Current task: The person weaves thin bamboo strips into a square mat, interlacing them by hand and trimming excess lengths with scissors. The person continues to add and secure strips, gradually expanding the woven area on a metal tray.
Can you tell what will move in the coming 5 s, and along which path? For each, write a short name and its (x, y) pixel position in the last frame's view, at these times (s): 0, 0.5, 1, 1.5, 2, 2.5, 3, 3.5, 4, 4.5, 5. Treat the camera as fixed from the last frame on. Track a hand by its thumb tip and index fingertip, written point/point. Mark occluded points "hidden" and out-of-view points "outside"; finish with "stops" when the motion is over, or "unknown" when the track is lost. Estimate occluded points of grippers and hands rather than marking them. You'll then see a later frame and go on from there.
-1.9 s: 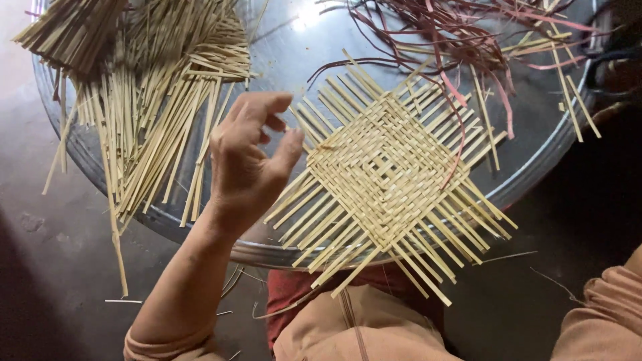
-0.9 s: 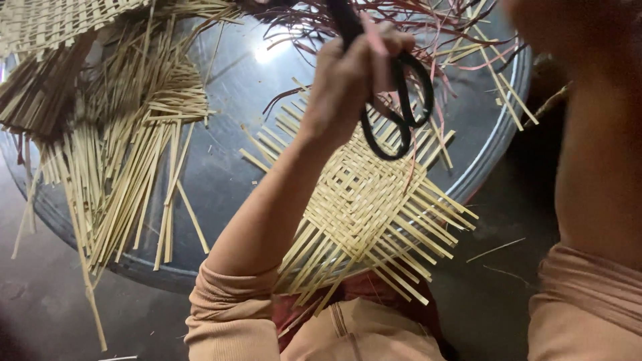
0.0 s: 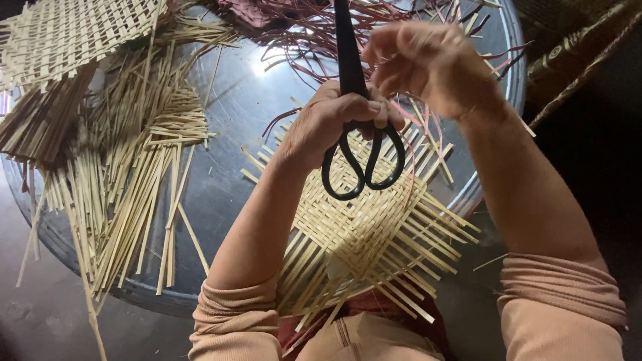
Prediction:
black-handled scissors: (356, 105) (330, 99) (317, 90) (307, 106) (250, 125) (311, 146) (392, 185) (401, 207) (378, 207) (347, 201) (339, 206)
tangled bunch of red and pink strips: (366, 38) (374, 41) (378, 35) (387, 67) (403, 67) (404, 78) stops
left hand: (376, 113)/(379, 122) (352, 92)/(359, 100) (339, 84)/(346, 92) (325, 88)/(325, 92) (247, 100)/(265, 106) (307, 120)/(316, 130) (275, 209)/(267, 223) (275, 184)/(299, 149) (282, 178)/(285, 182) (283, 184)/(283, 180) (289, 180)/(289, 182)
right hand: (398, 33)/(372, 49) (379, 55)/(387, 10) (386, 75)/(382, 39) (413, 77)/(406, 60) (430, 89)/(427, 62) (345, 173)/(343, 142) (414, 229)/(421, 189) (419, 238)/(427, 210) (394, 241)/(412, 204) (358, 230)/(376, 196) (348, 238)/(374, 211)

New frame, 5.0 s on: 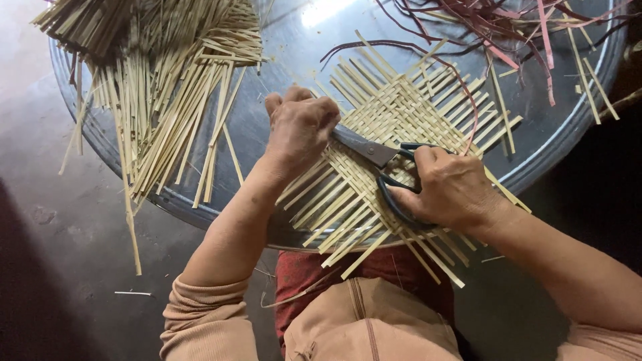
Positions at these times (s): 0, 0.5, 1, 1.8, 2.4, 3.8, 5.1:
black-handled scissors: (385, 156) (385, 156) (384, 156) (382, 156) (383, 156) (505, 68) (503, 64)
square woven bamboo mat with loose ends: (398, 153) (398, 153) (398, 153) (402, 154) (404, 153) (402, 150) (384, 140)
left hand: (339, 119)/(339, 121) (339, 118)/(333, 119) (338, 116)/(330, 117) (339, 117)/(333, 117) (338, 114)/(332, 117) (334, 133)/(329, 127) (305, 139)/(293, 133)
right hand: (388, 190)/(421, 168) (387, 189)/(421, 170) (385, 189)/(419, 170) (383, 188)/(417, 166) (381, 186)/(416, 166) (493, 90)/(539, 81) (375, 136)/(374, 118)

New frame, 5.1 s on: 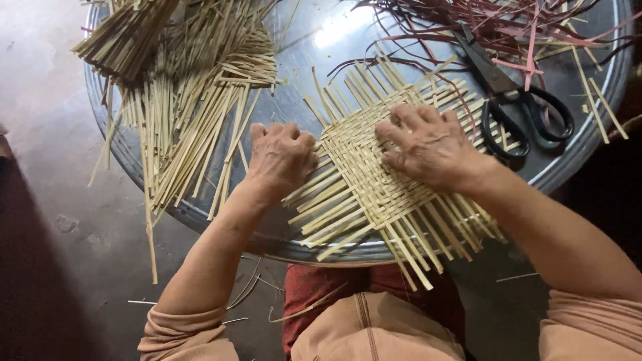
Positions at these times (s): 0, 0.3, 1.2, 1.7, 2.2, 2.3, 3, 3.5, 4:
square woven bamboo mat with loose ends: (391, 158) (382, 159) (386, 153) (359, 168) (359, 174) (358, 174) (364, 169) stops
tangled bunch of red and pink strips: (481, 22) (481, 22) (489, 10) (475, 2) outside stops
left hand: (315, 157)/(303, 151) (304, 151)/(298, 147) (381, 194)/(390, 161) (344, 204)/(353, 191) (299, 131)/(294, 131) (305, 136)/(297, 133) (312, 123)/(315, 109) (317, 123)/(316, 123) (307, 114)/(311, 106)
right hand: (382, 155)/(381, 137) (366, 160)/(356, 149) (463, 50)/(450, 35) (457, 41)/(454, 32) (352, 120)/(350, 111) (351, 123)/(349, 114) (348, 111)/(339, 99) (321, 110)/(331, 111) (334, 118)/(319, 118)

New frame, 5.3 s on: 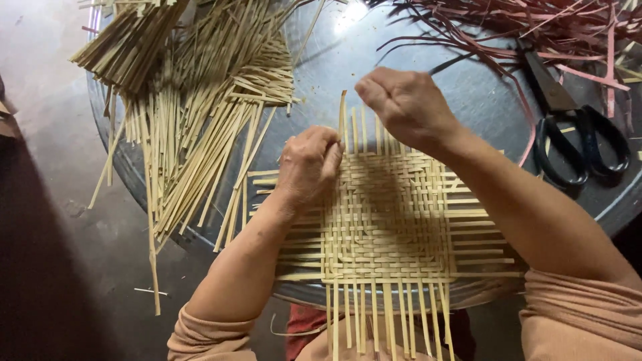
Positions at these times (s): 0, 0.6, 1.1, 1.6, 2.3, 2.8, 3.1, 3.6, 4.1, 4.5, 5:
square woven bamboo mat with loose ends: (387, 217) (388, 226) (388, 226) (385, 230) (385, 234) (390, 234) (400, 227) (403, 225) (401, 227) stops
left hand: (336, 146)/(336, 146) (346, 147)/(342, 148) (342, 156)/(341, 151) (351, 176)/(343, 162) (349, 193)/(337, 179) (340, 174)/(326, 173) (343, 162)/(346, 164) (364, 168)/(357, 170) (361, 170)/(362, 165) (371, 153)/(360, 166) (381, 155)/(372, 159)
right hand: (360, 83)/(385, 110) (359, 116)/(356, 119) (358, 148)/(361, 153) (342, 158)/(351, 163) (376, 172)/(375, 166) (374, 162)/(372, 169) (392, 146)/(389, 150) (400, 157)/(397, 163) (399, 154)/(398, 157) (401, 167)/(395, 174) (403, 161)/(397, 165)

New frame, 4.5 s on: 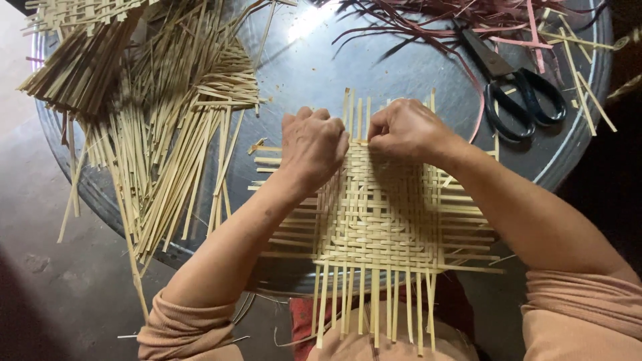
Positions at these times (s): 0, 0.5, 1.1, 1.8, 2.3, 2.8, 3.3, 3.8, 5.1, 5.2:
square woven bamboo mat with loose ends: (380, 205) (380, 203) (379, 205) (375, 199) (378, 193) (376, 200) (379, 200) (403, 174) (393, 195) (394, 195)
left hand: (342, 134)/(335, 148) (352, 137)/(345, 142) (348, 139)/(344, 139) (350, 118)/(341, 110) (346, 115)/(318, 104) (341, 135)/(333, 125) (348, 128)/(337, 127) (340, 120)/(338, 129) (343, 165)/(336, 161) (350, 155)/(332, 162)
right hand: (373, 141)/(368, 149) (374, 135)/(369, 141) (370, 131)/(364, 142) (348, 131)/(356, 143) (368, 113)/(372, 124) (367, 137)/(354, 138) (364, 129)/(360, 134) (360, 104)/(365, 110) (361, 134)/(363, 135) (359, 138)/(365, 138)

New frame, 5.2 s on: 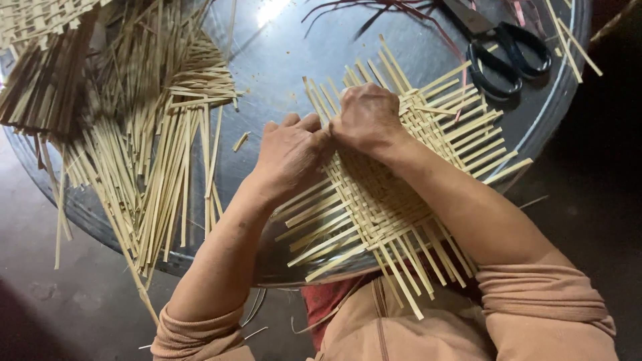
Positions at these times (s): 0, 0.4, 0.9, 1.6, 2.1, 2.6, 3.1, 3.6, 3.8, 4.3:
left hand: (337, 138)/(320, 148) (336, 147)/(325, 147) (326, 146)/(324, 143) (324, 135)/(318, 133) (323, 136)/(318, 133) (324, 140)/(320, 130) (326, 141)/(323, 131) (336, 118)/(311, 105) (322, 109)/(322, 108) (315, 130)/(320, 120)
right hand: (344, 120)/(351, 118) (338, 125)/(349, 119) (401, 47)/(394, 35) (344, 80)/(314, 72) (321, 72)/(312, 75) (320, 75)/(315, 69) (341, 98)/(322, 87) (334, 113)/(319, 92) (334, 112)/(316, 95) (345, 124)/(345, 115)

